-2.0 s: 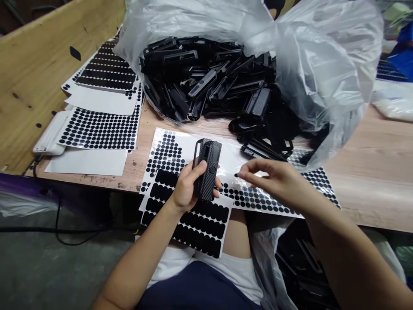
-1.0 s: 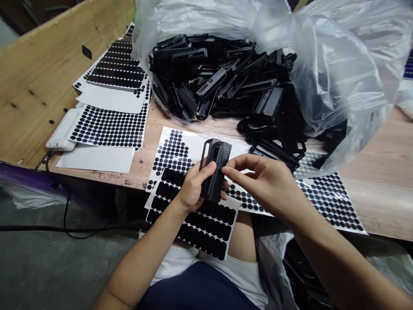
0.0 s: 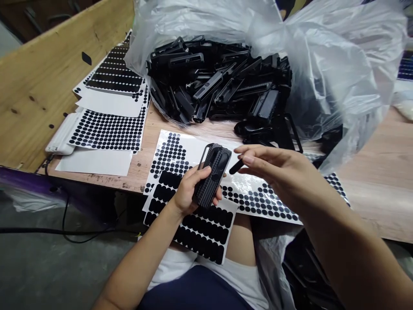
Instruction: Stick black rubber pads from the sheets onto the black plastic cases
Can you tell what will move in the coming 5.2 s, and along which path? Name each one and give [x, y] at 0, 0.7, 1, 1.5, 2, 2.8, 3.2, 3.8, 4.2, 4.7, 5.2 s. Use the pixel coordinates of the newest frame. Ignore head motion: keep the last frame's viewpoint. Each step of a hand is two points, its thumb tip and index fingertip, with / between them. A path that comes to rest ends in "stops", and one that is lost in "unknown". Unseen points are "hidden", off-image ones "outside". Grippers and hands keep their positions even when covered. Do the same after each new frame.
black plastic case: [212, 175] [210, 175] [210, 175] [210, 175] [209, 175] [210, 177] [207, 171] [202, 169] [197, 154] [203, 156] [202, 162]
black plastic case: hidden hidden hidden hidden hidden hidden [265, 157] [239, 171] [213, 170] [214, 172] [216, 174]
oblong black rubber pad: [236, 167] [222, 161] [221, 161] [221, 162] [220, 161] [220, 163] [214, 154] hidden hidden hidden hidden
round black rubber pad: hidden hidden hidden hidden hidden hidden hidden hidden hidden [266, 187] [227, 176]
left hand: [212, 164]/[222, 175] [213, 165]/[222, 176] [211, 165]/[221, 176] [211, 165]/[220, 176] [212, 164]/[220, 174] [213, 167]/[220, 177] [212, 162]/[216, 161] [213, 162]/[211, 159] [210, 159]/[214, 160] [216, 163]/[220, 165] [216, 165]/[217, 169]
right hand: [241, 159]/[241, 164] [224, 155]/[227, 158] [224, 154]/[226, 160] [221, 156]/[225, 158] [224, 156]/[223, 156] [218, 162]/[219, 152] [258, 154]/[261, 154] [240, 167]/[225, 167] [212, 174]/[217, 155] [268, 183]/[266, 185] [233, 178]/[234, 182]

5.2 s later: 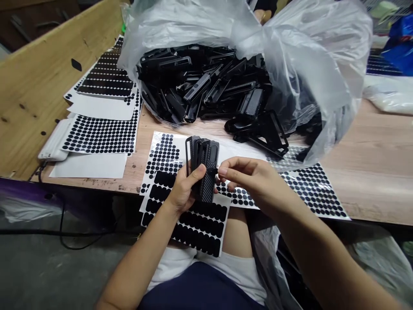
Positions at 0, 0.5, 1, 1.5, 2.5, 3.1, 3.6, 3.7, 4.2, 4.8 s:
black plastic case: [193, 160] [190, 161] [191, 162] [183, 155] [190, 160] [190, 159] [191, 158] [190, 157] [194, 160] hidden
black plastic case: [207, 171] [203, 171] [205, 172] [194, 165] [201, 173] [201, 173] [201, 172] [200, 172] [205, 174] hidden
round black rubber pad: [216, 171] [208, 172] [208, 171] [195, 164] hidden hidden hidden hidden hidden hidden
left hand: [205, 162]/[208, 167] [204, 163]/[206, 165] [204, 164]/[207, 167] [189, 154]/[202, 160] [200, 164]/[208, 172] [200, 163]/[208, 172] [201, 163]/[208, 171] [201, 163]/[208, 171] [208, 168]/[212, 167] [226, 185]/[233, 188]
right hand: [220, 172]/[223, 177] [203, 172]/[212, 174] [206, 170]/[214, 168] [207, 191]/[206, 194] [213, 152]/[217, 155] [208, 150]/[215, 154] [211, 151]/[215, 153] [211, 152]/[215, 154] [209, 149]/[221, 121] [304, 238]/[292, 219]

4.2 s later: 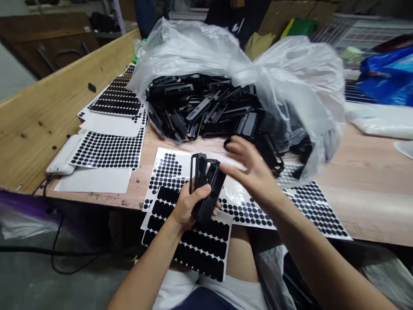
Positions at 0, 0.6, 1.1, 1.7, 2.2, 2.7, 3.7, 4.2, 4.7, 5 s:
pair of black plastic cases: [268, 153] [268, 153] [272, 146] [194, 192] [173, 190] [181, 190] [184, 192] [179, 190] [187, 194] [186, 195]
round black rubber pad: hidden hidden hidden hidden [196, 189] [200, 179] [186, 193] [182, 190] hidden hidden
oblong black rubber pad: hidden hidden hidden hidden hidden hidden hidden [203, 209] [192, 181] [190, 182]
left hand: [212, 185]/[215, 183] [229, 202]/[236, 205] [213, 205]/[218, 197] [192, 187]/[206, 185] [172, 179]/[183, 182] [180, 178]/[192, 187] [184, 179]/[191, 183] [176, 176]/[192, 192] [185, 181]/[196, 187] [186, 182]/[197, 189]
right hand: [213, 168]/[222, 141] [312, 260]/[297, 239] [261, 153]/[265, 148] [197, 206]/[194, 195] [199, 189]/[197, 191] [195, 179]/[201, 184] [178, 193]/[191, 197] [202, 202]/[200, 206] [192, 176]/[199, 178] [188, 179]/[197, 179]

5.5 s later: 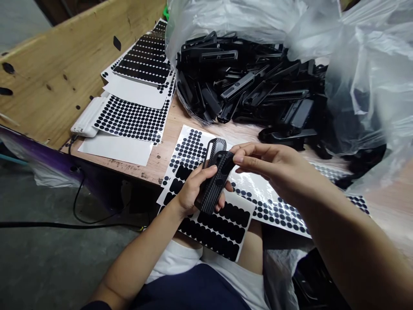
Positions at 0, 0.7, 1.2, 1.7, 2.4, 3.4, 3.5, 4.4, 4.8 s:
left hand: [217, 164]/[225, 173] [218, 165]/[223, 177] [218, 164]/[224, 178] [217, 163]/[225, 173] [218, 169]/[225, 175] [219, 163]/[222, 165] [220, 162]/[223, 164] [226, 164]/[219, 162] [225, 165]/[219, 162]
right hand: [231, 158]/[233, 163] [230, 160]/[233, 162] [224, 161]/[230, 162] [230, 161]/[229, 162] [222, 173]/[233, 166] [237, 182]/[236, 184] [237, 183]/[234, 185] [229, 181]/[233, 184] [224, 182]/[232, 185]

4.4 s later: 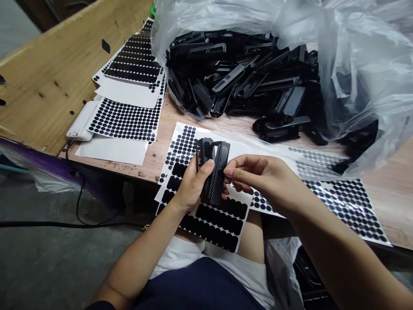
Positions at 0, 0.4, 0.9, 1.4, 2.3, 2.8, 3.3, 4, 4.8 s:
pair of black plastic cases: [212, 171] [212, 171] [211, 171] [204, 169] [210, 174] [210, 174] [209, 174] [211, 173] [204, 163]
black plastic case: hidden hidden hidden hidden [278, 122] [278, 122] [278, 122] [289, 127] [294, 129]
round black rubber pad: [223, 172] [221, 173] [218, 172] [208, 168] hidden hidden hidden hidden hidden
oblong black rubber pad: hidden hidden hidden hidden [225, 159] [225, 159] [223, 161] [225, 158] [211, 146]
left hand: [216, 157]/[212, 156] [215, 158]/[212, 156] [214, 158]/[211, 157] [203, 153]/[214, 159] [210, 158]/[215, 157] stops
right hand: [220, 173]/[226, 176] [213, 174]/[224, 177] [213, 171]/[223, 177] [228, 153]/[232, 154] [227, 154]/[232, 158] [228, 154]/[230, 158] [224, 155]/[227, 156] [254, 122]/[256, 123] [283, 126]/[291, 141]

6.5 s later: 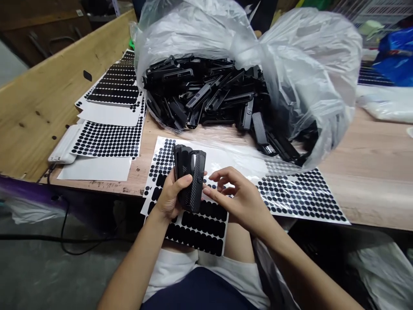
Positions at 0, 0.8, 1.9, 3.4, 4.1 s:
pair of black plastic cases: [183, 171] [182, 170] [183, 171] [170, 161] [170, 162]
black plastic case: [196, 181] [196, 179] [197, 180] [175, 180] [175, 180]
round black rubber pad: hidden [214, 175] [203, 179] hidden hidden
left hand: [193, 172]/[194, 167] [194, 171]/[194, 161] [194, 172]/[192, 166] [172, 168]/[184, 166] [173, 168]/[187, 165]
right hand: [210, 183]/[215, 179] [216, 176]/[220, 180] [199, 171]/[209, 155] [182, 157]/[192, 163] [178, 160]/[189, 161]

